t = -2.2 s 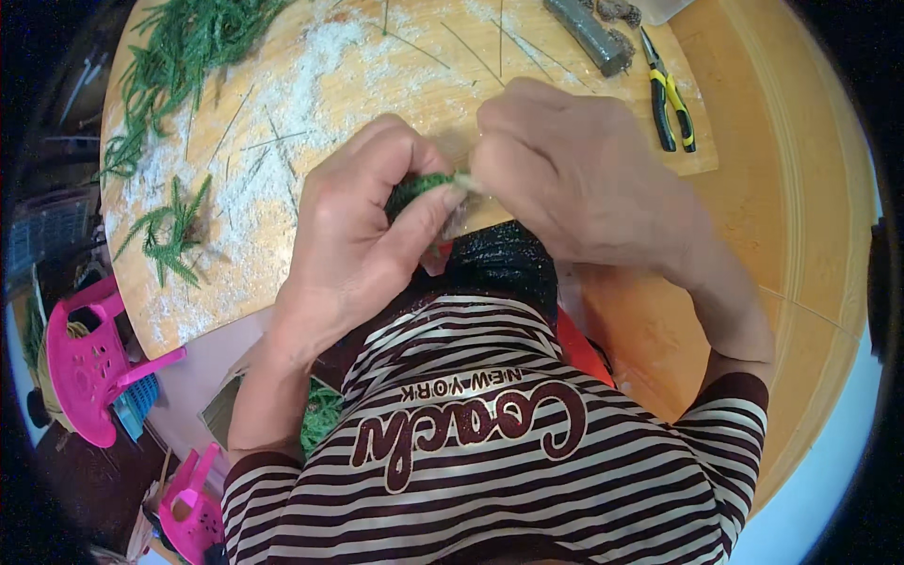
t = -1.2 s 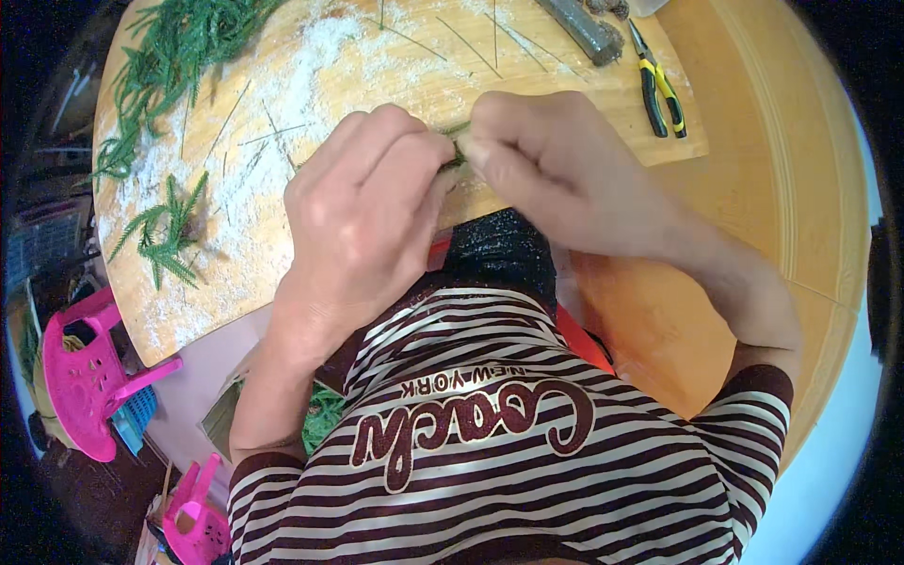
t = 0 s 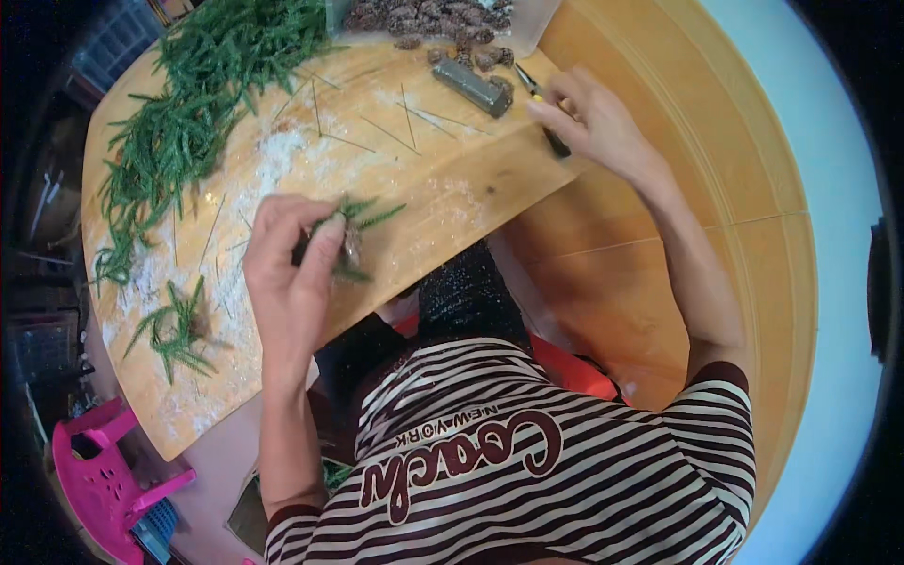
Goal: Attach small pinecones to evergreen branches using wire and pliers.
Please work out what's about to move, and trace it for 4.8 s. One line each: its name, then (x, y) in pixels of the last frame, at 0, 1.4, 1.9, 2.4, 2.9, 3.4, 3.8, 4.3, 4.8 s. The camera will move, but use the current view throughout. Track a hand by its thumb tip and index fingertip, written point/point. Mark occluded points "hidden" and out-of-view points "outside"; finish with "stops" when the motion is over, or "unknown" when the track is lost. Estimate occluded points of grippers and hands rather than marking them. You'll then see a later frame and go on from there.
evergreen sprig with pinecone: (343, 233) (352, 255) (360, 263) (358, 265) (352, 268) (337, 278) (332, 281) (337, 281) (340, 285)
yellow and black pliers: (542, 102) (453, 220) (446, 222) (439, 224) (444, 224) (426, 225) (415, 236) (426, 227) (422, 239)
left hand: (336, 230)/(332, 217) (335, 223)/(338, 213) (341, 225)/(344, 221) (338, 226)/(344, 223) (330, 226)/(336, 220) (311, 236)/(318, 233) (309, 243)/(316, 236) (316, 246)/(319, 239) (321, 248)/(324, 243)
right hand: (536, 112)/(554, 109) (495, 284)/(489, 254) (487, 280)/(481, 258) (478, 264)/(465, 240) (483, 269)/(474, 244) (478, 274)/(466, 253) (467, 280)/(454, 259) (476, 274)/(460, 254) (482, 276)/(467, 259)

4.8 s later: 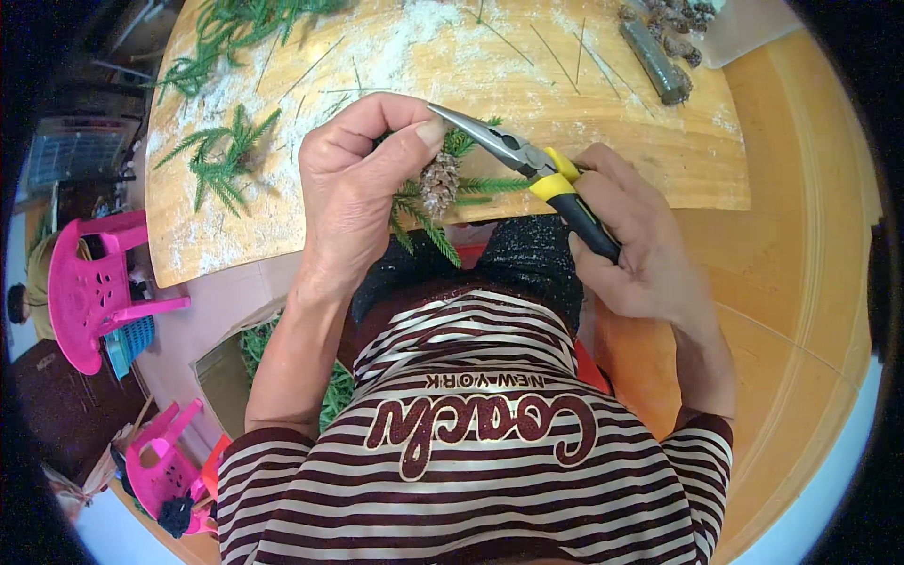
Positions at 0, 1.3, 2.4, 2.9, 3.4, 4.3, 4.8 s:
evergreen sprig with pinecone: (436, 178) (476, 183) (504, 162) (524, 155) (512, 155) (515, 139) (512, 147)
yellow and black pliers: (548, 175) (631, 213) (616, 180) (630, 182) (621, 180) (646, 151) (640, 154)
left hand: (434, 126)/(440, 124) (487, 158)/(494, 132) (520, 137)/(518, 119) (538, 133)/(537, 109) (520, 131)/(517, 103) (511, 111)/(511, 91) (507, 114)/(510, 94)
right hand: (592, 250)/(586, 223) (650, 295)/(636, 252) (640, 257)/(627, 221) (642, 253)/(637, 219) (636, 236)/(636, 219) (661, 225)/(647, 188) (663, 212)/(641, 170)

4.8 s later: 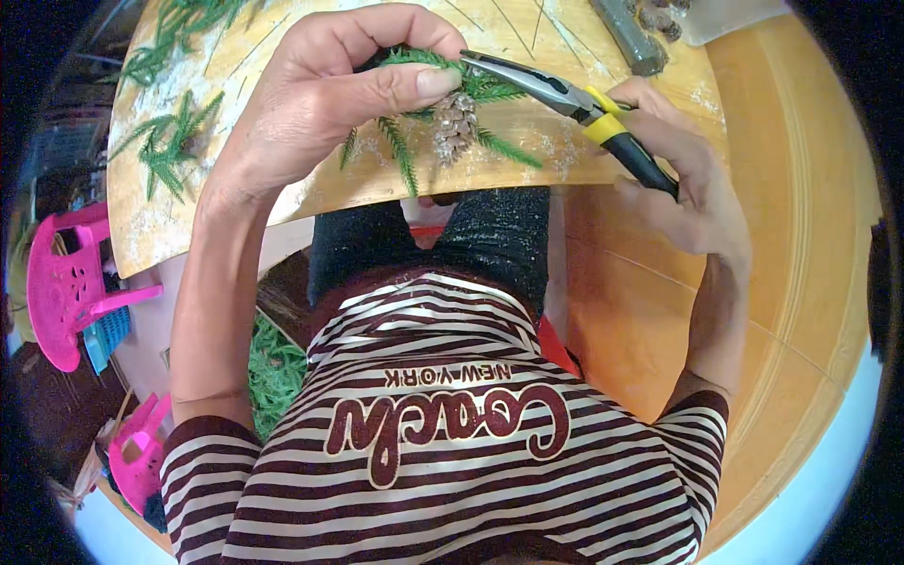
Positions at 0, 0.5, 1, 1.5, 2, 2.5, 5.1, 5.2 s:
evergreen sprig with pinecone: (446, 113) (445, 107) (410, 130) (118, 111) (188, 98) (170, 115) stops
yellow and black pliers: (597, 117) (589, 114) (584, 105) (644, 95) (718, 126) (697, 112) stops
thin wire piece: (538, 24) (538, 24) (538, 24) (538, 24) (538, 24) (538, 24) (549, 2) (540, 1)
left hand: (434, 74)/(443, 54) (435, 72)/(440, 54) (406, 84)/(427, 70) (123, 100)/(117, 79) (180, 113)/(154, 86) unknown
right hand: (627, 185)/(600, 137) (597, 182)/(604, 157) (610, 188)/(609, 154) (630, 163)/(630, 140) (710, 147)/(725, 150) (826, 220)/(816, 174) (553, 41)/(564, 48) (545, 44)/(554, 46)

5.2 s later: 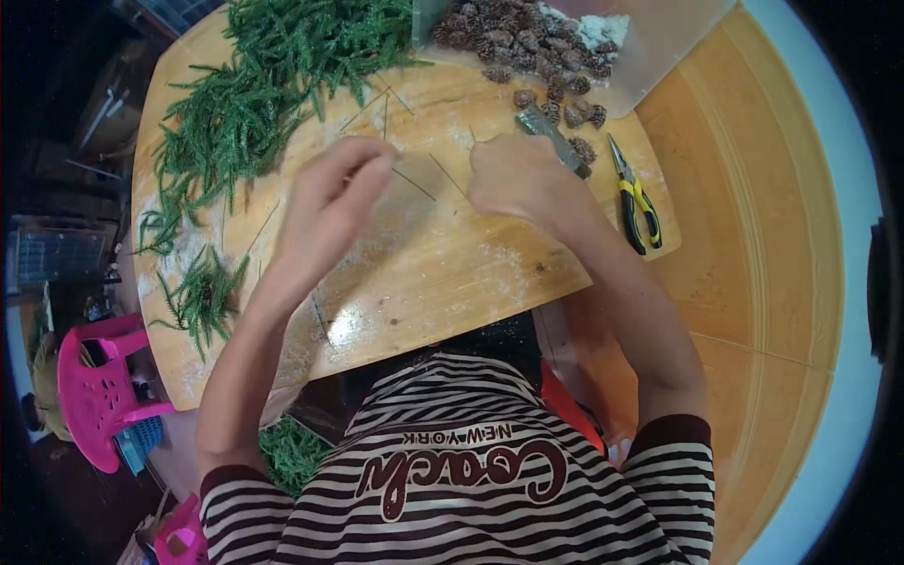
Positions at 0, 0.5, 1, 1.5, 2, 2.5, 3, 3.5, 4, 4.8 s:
thin wire piece: (475, 144) (477, 139) (479, 170) (510, 185) (456, 161) (419, 183) (415, 188) (423, 209) (424, 218) (458, 243)
small brown pinecone: hidden hidden hidden hidden (424, 131) (410, 183) (418, 204) (422, 210) (423, 206) (460, 258)
left hand: (379, 158)/(388, 156) (493, 124)/(488, 139) (433, 100)/(431, 119) (455, 53)/(461, 37) (413, 140)/(418, 123) (414, 205)/(398, 170) (415, 225)/(406, 193) (402, 195)/(416, 186) (395, 195)/(412, 182) (450, 243)/(459, 234)
right hand: (487, 185)/(496, 178) (494, 175)/(500, 174) (496, 188)/(501, 195) (527, 217)/(528, 220) (486, 187)/(484, 184) (463, 212)/(455, 205) (456, 223)/(437, 183) (458, 233)/(444, 202) (446, 249)/(438, 233) (530, 272)/(515, 255)

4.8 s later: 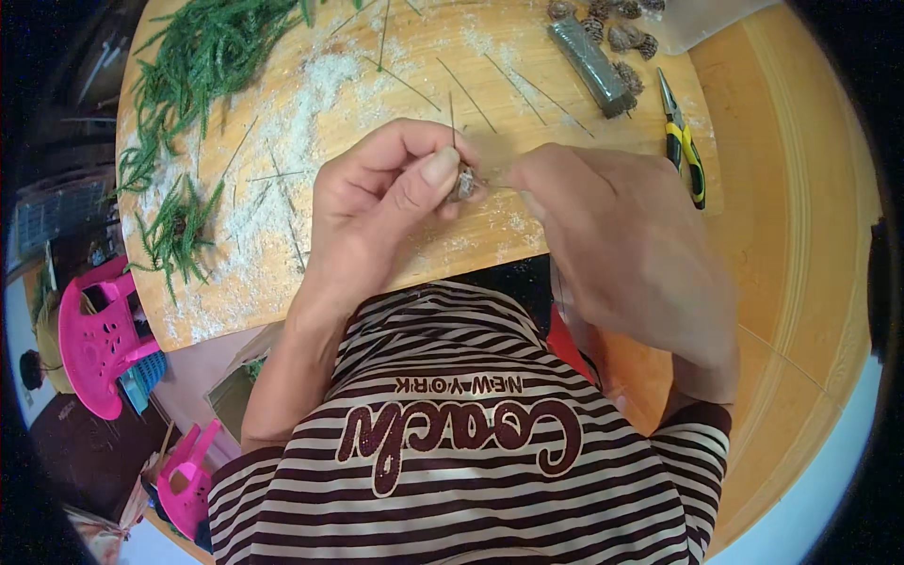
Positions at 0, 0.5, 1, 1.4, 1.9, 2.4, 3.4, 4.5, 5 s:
thin wire piece: (459, 162) (495, 152) (489, 160) (493, 158) (481, 168) (488, 178) (492, 207) (493, 199) (506, 245)
small brown pinecone: (460, 182) (487, 176) (467, 169) (469, 168) (466, 184) (466, 183) (464, 204) (466, 220) (475, 242)
left hand: (447, 160)/(462, 151) (492, 194)/(486, 160) (474, 186)/(472, 158) (468, 169)/(490, 149) (463, 185)/(486, 156) (480, 199)/(474, 158) (474, 221)/(478, 184) (474, 234)/(472, 200) (489, 254)/(489, 220)
right hand: (554, 211)/(537, 187) (572, 222)/(564, 193) (578, 178)/(553, 142) (503, 180)/(491, 149) (499, 187)/(486, 177) (501, 200)/(496, 182) (515, 232)/(525, 235) (512, 230)/(509, 225) (508, 221)/(505, 216)

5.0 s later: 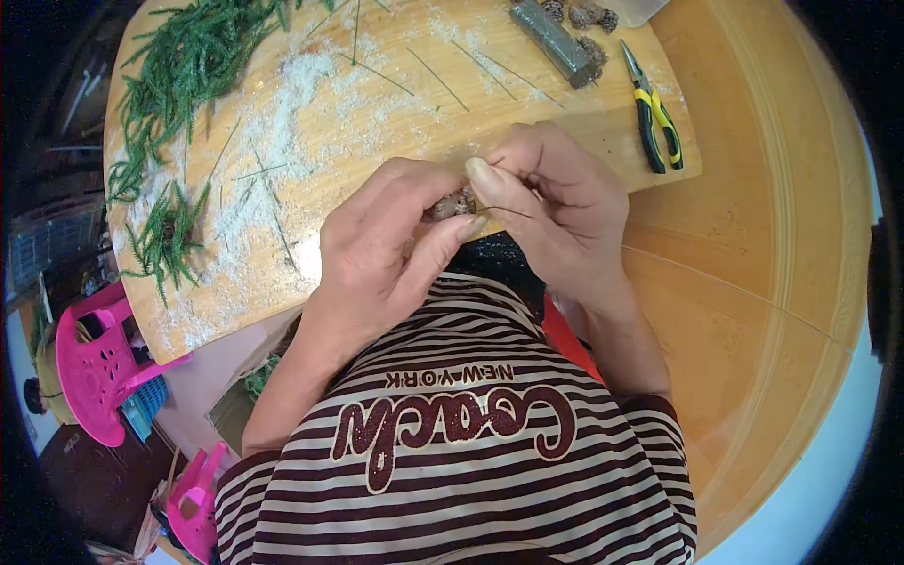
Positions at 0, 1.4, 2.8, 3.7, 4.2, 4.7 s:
thin wire piece: (483, 206) (416, 151) (382, 210) (396, 155) (385, 148) (372, 147)
small brown pinecone: (452, 206) (401, 194) (365, 210) (377, 182) (361, 170) (367, 177)
left hand: (468, 218)/(463, 184) (397, 195)/(431, 176) (362, 225)/(393, 204) (386, 207)/(382, 176) (380, 181)/(371, 162) (388, 183)/(372, 159)
right hand: (482, 183)/(479, 177) (428, 189)/(418, 177) (407, 212)/(391, 192) (389, 171)/(428, 155) (429, 149)/(472, 152) (371, 161)/(412, 151)

